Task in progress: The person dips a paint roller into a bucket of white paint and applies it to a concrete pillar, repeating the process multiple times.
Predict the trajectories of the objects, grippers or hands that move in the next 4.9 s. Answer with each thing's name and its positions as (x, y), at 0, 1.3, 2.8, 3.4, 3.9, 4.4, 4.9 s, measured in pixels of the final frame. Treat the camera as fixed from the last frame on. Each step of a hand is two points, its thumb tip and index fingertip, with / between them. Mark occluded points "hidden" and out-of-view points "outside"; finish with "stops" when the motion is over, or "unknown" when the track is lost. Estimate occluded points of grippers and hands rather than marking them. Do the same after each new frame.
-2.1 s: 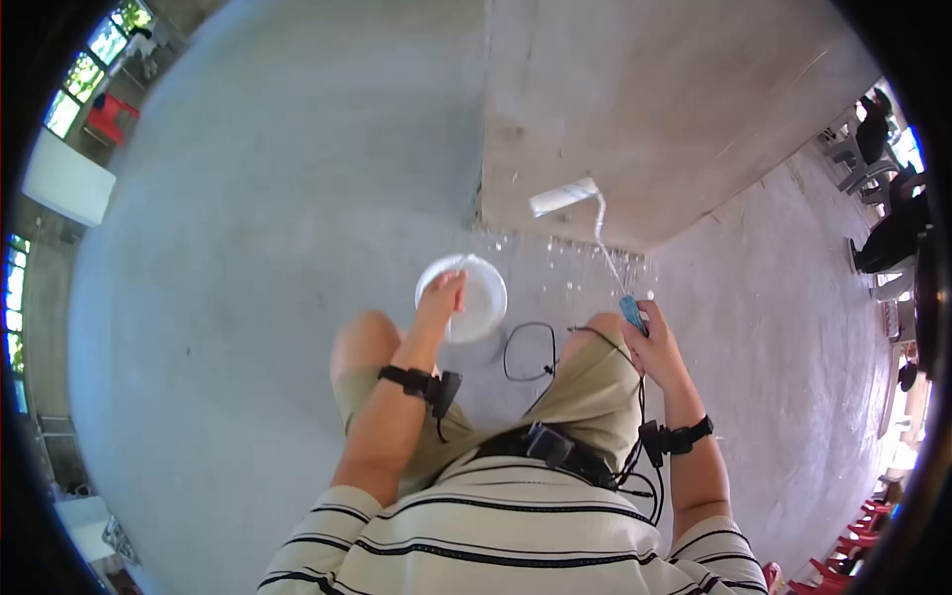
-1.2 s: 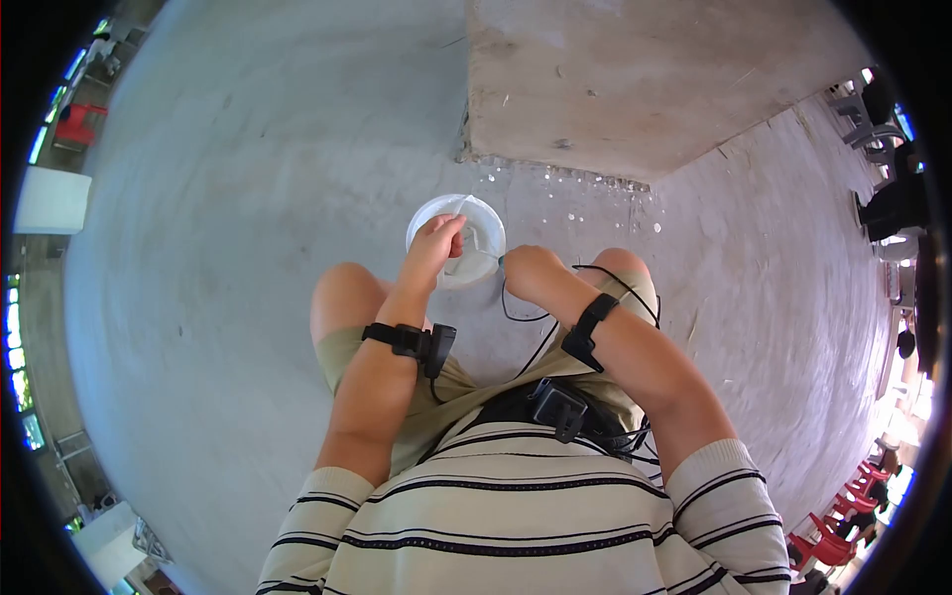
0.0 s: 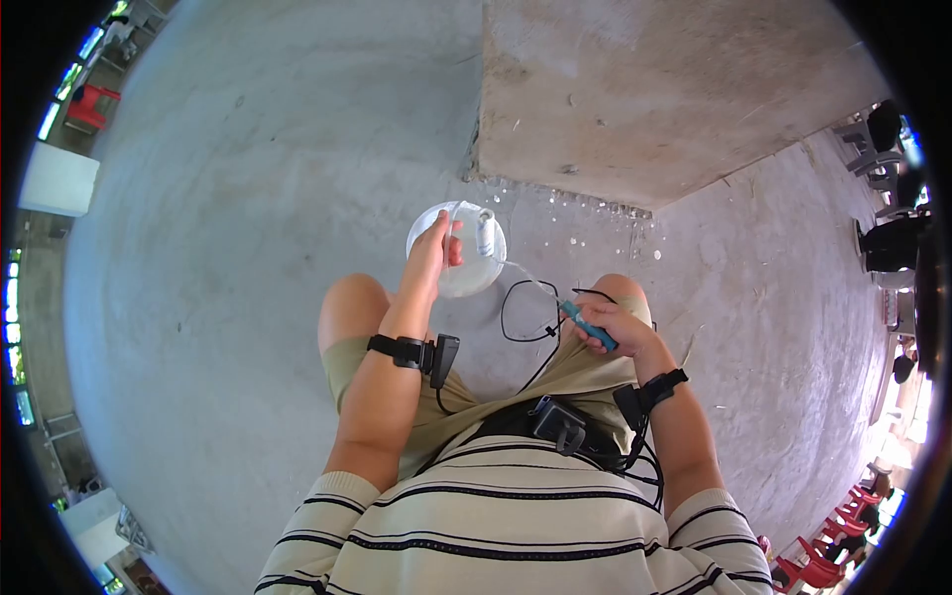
paint roller with blue handle: (524, 271) (546, 211) hidden (680, 43) hidden (678, 61) hidden
right hand: (582, 310)/(568, 317) (623, 300)/(624, 271) unknown

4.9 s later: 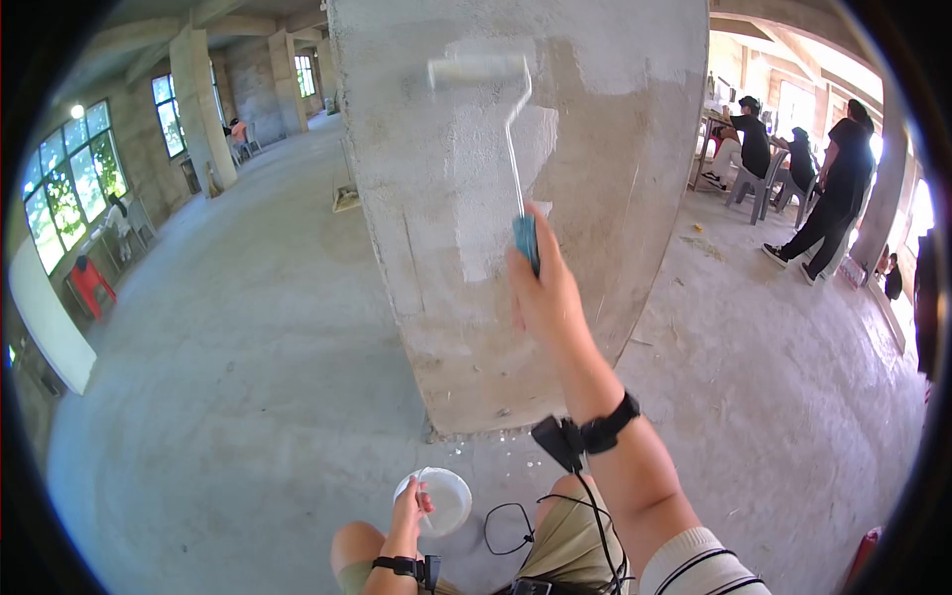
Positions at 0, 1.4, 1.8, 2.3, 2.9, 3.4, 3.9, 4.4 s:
paint roller with blue handle: (509, 134) (583, 201) (578, 121) (571, 268) (566, 166) (543, 342) (554, 200) (541, 353)
right hand: (516, 257)/(533, 212) (587, 311)/(597, 272) (579, 234)/(592, 198) (570, 369)/(580, 336) (564, 276)/(577, 241) (544, 424)/(556, 395) (552, 312)/(563, 273) (549, 429)/(560, 398)

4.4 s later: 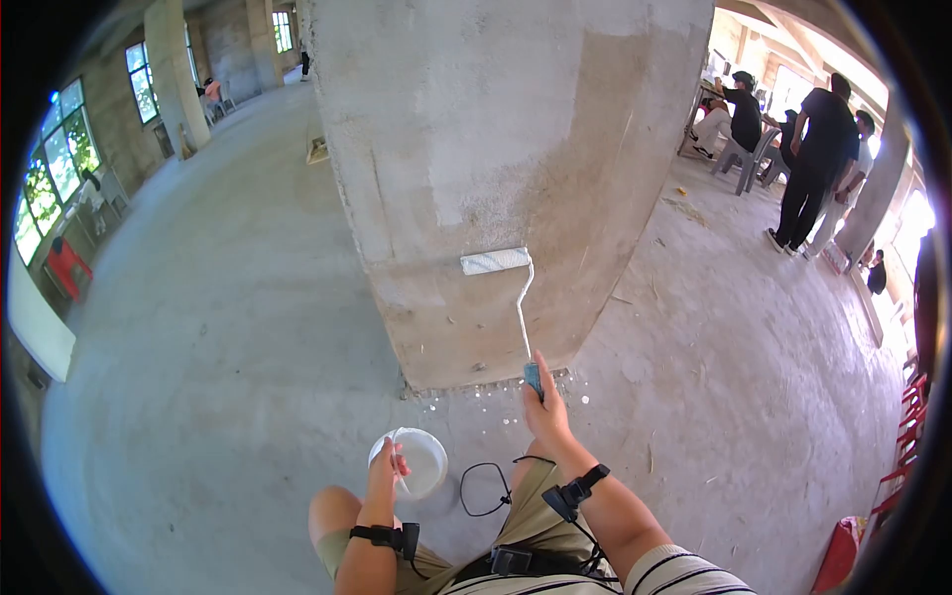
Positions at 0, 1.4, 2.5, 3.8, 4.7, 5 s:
white plastic paint bucket: (411, 464) (409, 463) (414, 462) (452, 421) stops
paint roller with blue handle: (519, 306) (530, 341) (538, 264) (543, 205) (519, 289) (527, 192)
left hand: (385, 439)/(401, 448) (383, 441)/(399, 448) (388, 434)/(405, 441) (441, 394)/(452, 402) (447, 395)/(454, 403) (449, 396)/(456, 405)
right hand: (527, 388)/(538, 355) (555, 416)/(560, 390) (566, 363)/(574, 333) (549, 309)/(556, 280) (510, 364)/(518, 353) (518, 298)/(525, 285)

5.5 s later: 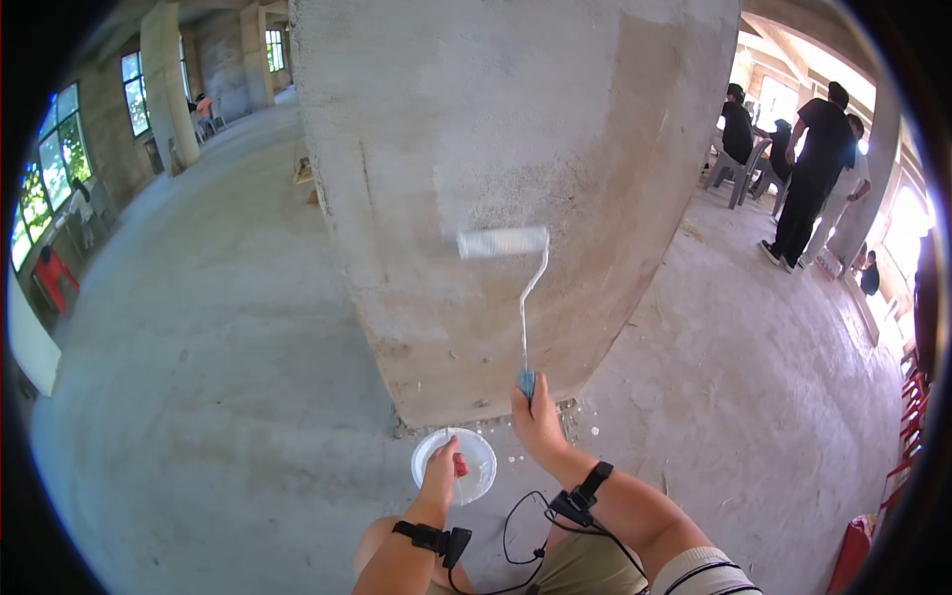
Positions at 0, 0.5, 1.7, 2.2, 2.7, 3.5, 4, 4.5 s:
paint roller with blue handle: (524, 302) (524, 315) (512, 198) (495, 343) (474, 319) (470, 339) (470, 305) (523, 339)
right hand: (518, 391)/(527, 384) (523, 406)/(530, 397) (514, 316)/(515, 323) (501, 419)/(505, 413) (480, 410)/(483, 407) (477, 420)/(483, 415) (478, 393)/(486, 388) (512, 418)/(512, 413)

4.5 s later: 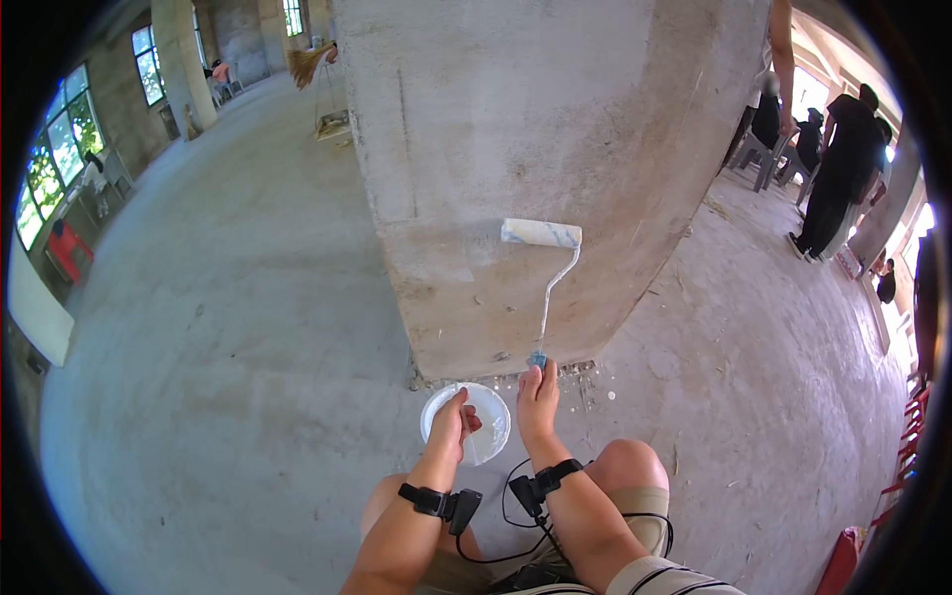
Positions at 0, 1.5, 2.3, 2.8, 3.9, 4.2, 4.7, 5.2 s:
paint roller with blue handle: (549, 289) (536, 284) (533, 325) (656, 126) (662, 125) (667, 154) (652, 219) (615, 174)
right hand: (533, 369)/(533, 365) (521, 359)/(519, 362) (526, 387)/(525, 391) (634, 217)/(613, 226) (646, 218)/(625, 232) (662, 241)/(652, 249) (666, 300)/(665, 307) (612, 270)/(604, 284)

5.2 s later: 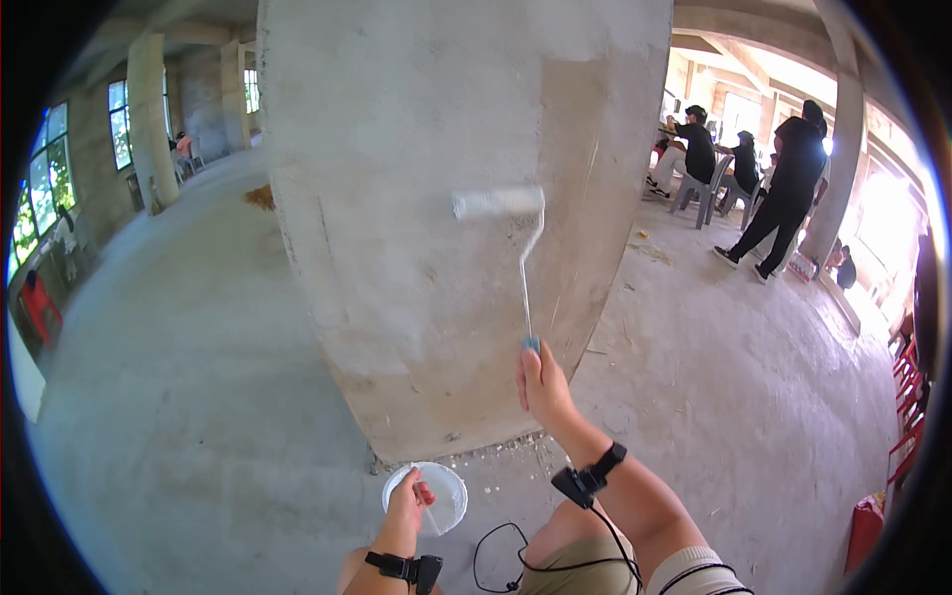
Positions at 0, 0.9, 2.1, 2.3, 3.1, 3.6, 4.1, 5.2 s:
white plastic paint bucket: (427, 500) (411, 500) (440, 504) (438, 505) (404, 488) (372, 493) stops
paint roller with blue handle: (524, 260) (445, 477) (453, 501) (452, 501) (456, 481) (442, 467) (436, 462) (432, 449)
left hand: (413, 470)/(420, 476) (405, 466)/(416, 472) (436, 478)/(438, 489) (437, 478)/(439, 489) (376, 454)/(395, 463) (354, 453)/(374, 460) (340, 452)/(364, 459) (345, 451)/(367, 458)
right hand: (529, 350)/(525, 362) (493, 480)/(499, 467) (472, 496)/(468, 493) (473, 500)/(468, 496) (505, 469)/(506, 480) (502, 464)/(496, 476) (492, 461)/(489, 469) (502, 452)/(496, 437)

